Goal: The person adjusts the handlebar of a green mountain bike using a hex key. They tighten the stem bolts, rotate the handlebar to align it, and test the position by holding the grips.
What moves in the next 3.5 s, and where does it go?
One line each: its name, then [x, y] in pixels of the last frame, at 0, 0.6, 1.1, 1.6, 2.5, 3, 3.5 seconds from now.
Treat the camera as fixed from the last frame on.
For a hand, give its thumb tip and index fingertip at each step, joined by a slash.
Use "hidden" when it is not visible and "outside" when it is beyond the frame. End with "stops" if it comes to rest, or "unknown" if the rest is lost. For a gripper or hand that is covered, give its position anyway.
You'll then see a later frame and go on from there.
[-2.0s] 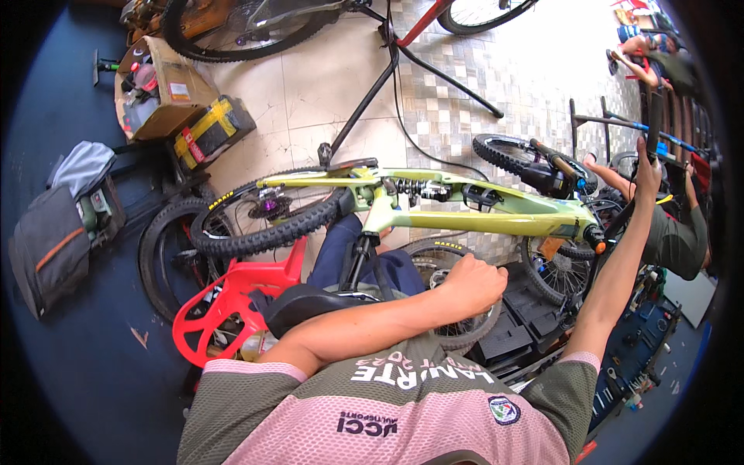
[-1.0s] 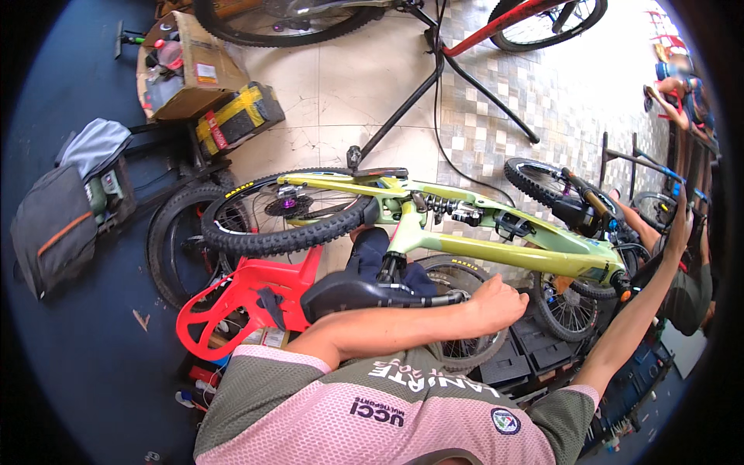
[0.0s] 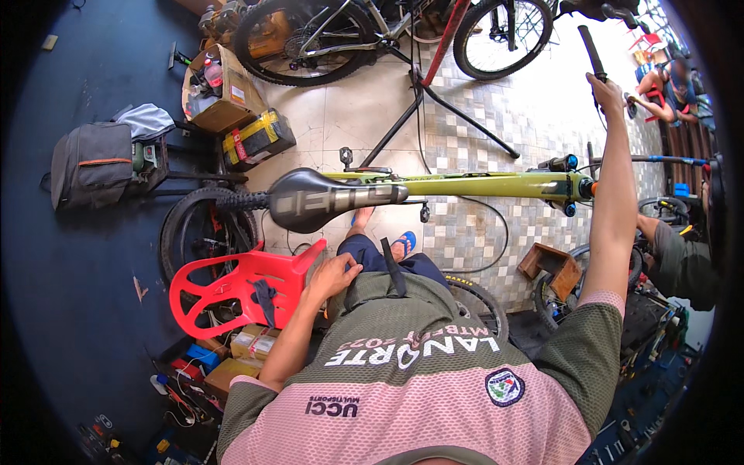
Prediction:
green mountain bike: [448, 186] [441, 188] [432, 206] [431, 229] [431, 211] [441, 203] [441, 187]
left hand: [361, 268]/[352, 268] [471, 278]/[462, 258] [490, 250]/[484, 235] [488, 213]/[489, 208] [483, 258]/[481, 245] [424, 273]/[421, 260] [411, 232]/[414, 210]
right hand: [585, 74]/[595, 85] [583, 77]/[596, 86] [603, 100]/[610, 112] [634, 113]/[632, 106] [616, 109]/[616, 105] [595, 91]/[606, 110] [584, 87]/[601, 94]

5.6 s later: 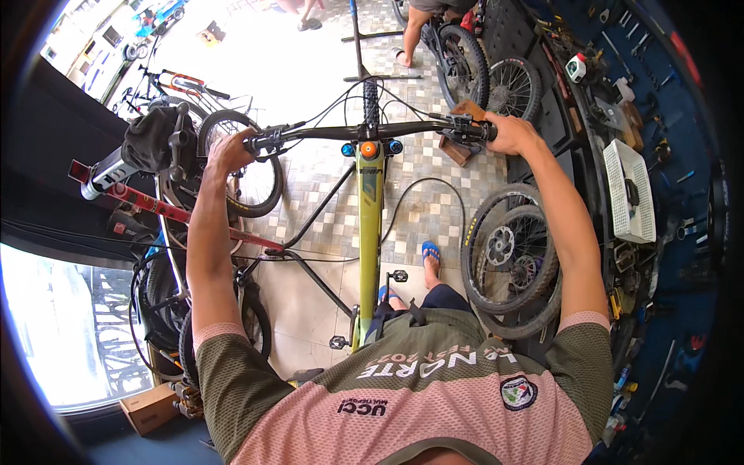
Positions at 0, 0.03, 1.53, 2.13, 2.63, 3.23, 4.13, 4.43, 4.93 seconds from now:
green mountain bike: [370, 232] [368, 232] [370, 237] [365, 205] [368, 215] [362, 219] [347, 208] [349, 211] [365, 232]
left hand: [257, 153]/[254, 137] [254, 153]/[253, 136] [329, 156]/[323, 135] [460, 155]/[440, 129] [431, 200]/[427, 194] [385, 119]/[377, 95] [345, 117]/[325, 102] [351, 120]/[331, 105] [369, 139]/[350, 129]
right hand: [488, 147]/[487, 122] [487, 145]/[485, 121] [485, 144]/[479, 114] [482, 144]/[474, 115] [481, 142]/[470, 112] [503, 227]/[518, 208] [640, 334]/[640, 335] [649, 319]/[637, 327] [640, 238]/[638, 238]

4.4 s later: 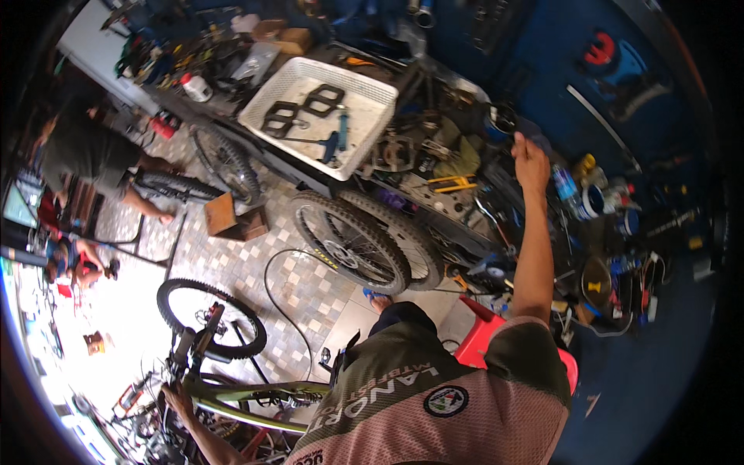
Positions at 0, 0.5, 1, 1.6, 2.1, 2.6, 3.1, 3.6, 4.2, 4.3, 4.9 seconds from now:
green mountain bike: [244, 401] [260, 403] [259, 398] [226, 394] [228, 394] [281, 423] [290, 423] [275, 433] [248, 431] stops
dark blue-grey rag: hidden hidden hidden [505, 350] [505, 350] [503, 351] [471, 333] [297, 347] [250, 394] stops
left hand: [176, 377]/[165, 378] [193, 369]/[184, 376] [193, 352]/[181, 356] [177, 363]/[175, 367] [200, 343]/[194, 341] [193, 393]/[183, 386] [216, 391]/[208, 391] [221, 389]/[218, 394] [226, 406]/[220, 407] stops
right hand: [515, 133]/[516, 150] [374, 136]/[377, 132] [223, 319]/[220, 316] [409, 334]/[414, 327] [461, 349]/[466, 346] [483, 350]/[489, 351] [476, 307]/[471, 307] [306, 317]/[294, 322] [261, 400]/[258, 405] stops

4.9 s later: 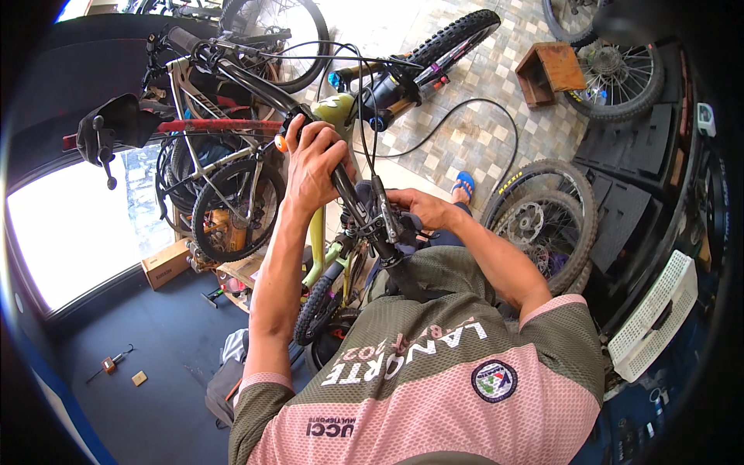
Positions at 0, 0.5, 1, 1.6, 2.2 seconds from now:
green mountain bike: [323, 221] [318, 223] [323, 220] [324, 221] [304, 184]
dark blue-grey rag: [381, 207] [381, 206] [379, 206] [375, 202] [395, 155]
left hand: [347, 167]/[342, 159] [344, 160]/[337, 159] [347, 155]/[342, 148] [350, 153]/[346, 142] [362, 170]/[360, 145]
right hand: [385, 226]/[364, 206] [371, 211]/[360, 210] [389, 209]/[379, 206] [378, 185]/[367, 189] [383, 183]/[374, 167]

